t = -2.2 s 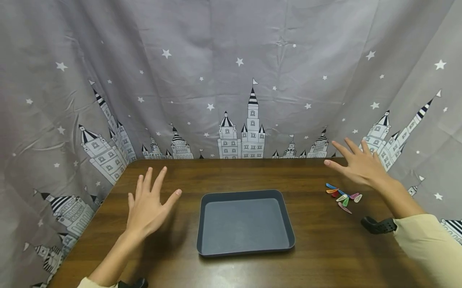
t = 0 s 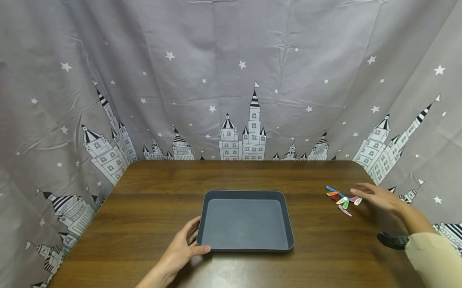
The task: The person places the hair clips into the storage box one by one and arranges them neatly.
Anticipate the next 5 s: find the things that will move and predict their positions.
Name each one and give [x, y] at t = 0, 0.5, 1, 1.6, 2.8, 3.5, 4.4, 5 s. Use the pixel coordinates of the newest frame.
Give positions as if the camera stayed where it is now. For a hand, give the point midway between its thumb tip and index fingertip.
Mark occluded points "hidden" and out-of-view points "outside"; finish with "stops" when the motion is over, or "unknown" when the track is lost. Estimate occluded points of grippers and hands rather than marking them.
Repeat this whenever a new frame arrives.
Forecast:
white hair clip: [357, 202] [357, 202] [357, 201] [355, 202] [355, 196] [338, 185] [309, 180] [288, 179]
right hand: [345, 187] [347, 199] [348, 202] [350, 203] [349, 196] [332, 185] [304, 180] [282, 177]

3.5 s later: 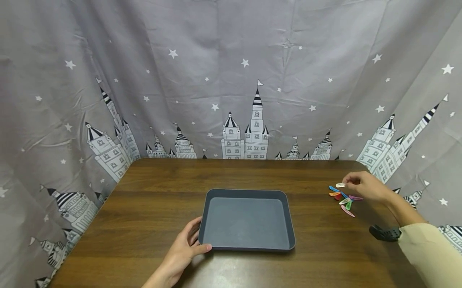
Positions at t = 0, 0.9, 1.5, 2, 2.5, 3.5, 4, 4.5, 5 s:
white hair clip: [341, 185] [312, 180] [290, 179] [268, 182] [254, 186] [230, 201] [221, 210] [214, 219] [211, 220]
right hand: [335, 185] [307, 180] [285, 176] [263, 179] [249, 181] [223, 196] [214, 205] [207, 213] [203, 215]

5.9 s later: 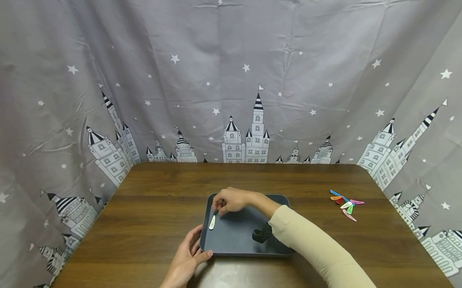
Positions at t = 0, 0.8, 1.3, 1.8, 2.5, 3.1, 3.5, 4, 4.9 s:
right hand: [209, 212] [232, 198] [251, 191] [272, 187] [300, 186] [326, 197] [338, 208] [341, 215] [343, 217]

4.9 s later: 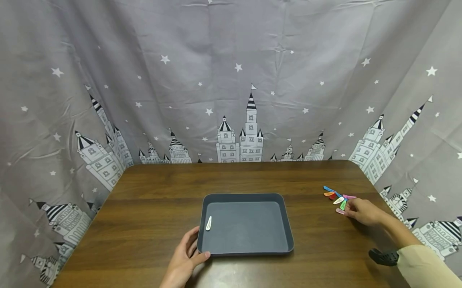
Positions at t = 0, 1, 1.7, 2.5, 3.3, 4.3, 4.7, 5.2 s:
light pink hair clip: [341, 212] [330, 203] [305, 196] [276, 196] [246, 203] [220, 220] [215, 225] [216, 224]
right hand: [337, 213] [323, 202] [297, 193] [270, 192] [239, 200] [212, 216] [207, 220] [205, 220]

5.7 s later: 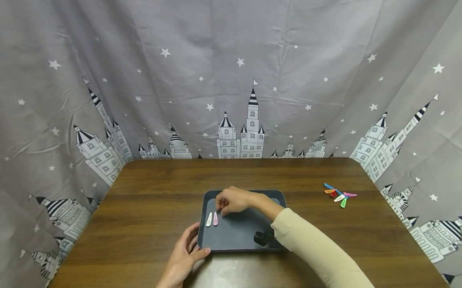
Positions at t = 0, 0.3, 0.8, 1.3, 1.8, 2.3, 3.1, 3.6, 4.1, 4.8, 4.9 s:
hot pink hair clip: [350, 194] [350, 194] [350, 194] [350, 194] [350, 194] [350, 194] [350, 194] [350, 194] [348, 195] [347, 185] [346, 185]
right hand: [212, 212] [222, 204] [243, 196] [259, 191] [280, 184] [304, 181] [334, 190] [342, 192] [342, 194] [338, 185] [337, 185]

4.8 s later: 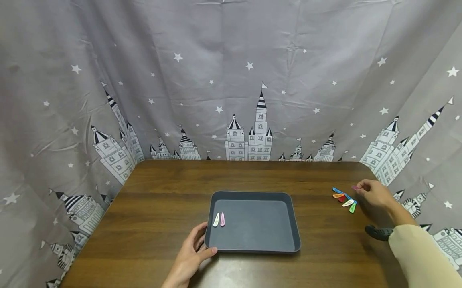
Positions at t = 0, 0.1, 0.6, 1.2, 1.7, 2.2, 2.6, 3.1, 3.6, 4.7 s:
hot pink hair clip: [356, 188] [354, 188] [343, 187] [328, 188] [317, 189] [303, 193] [290, 196] [275, 197] [258, 201] [228, 223]
right hand: [347, 189] [346, 189] [333, 189] [320, 189] [309, 190] [297, 194] [284, 196] [269, 195] [252, 199] [221, 219]

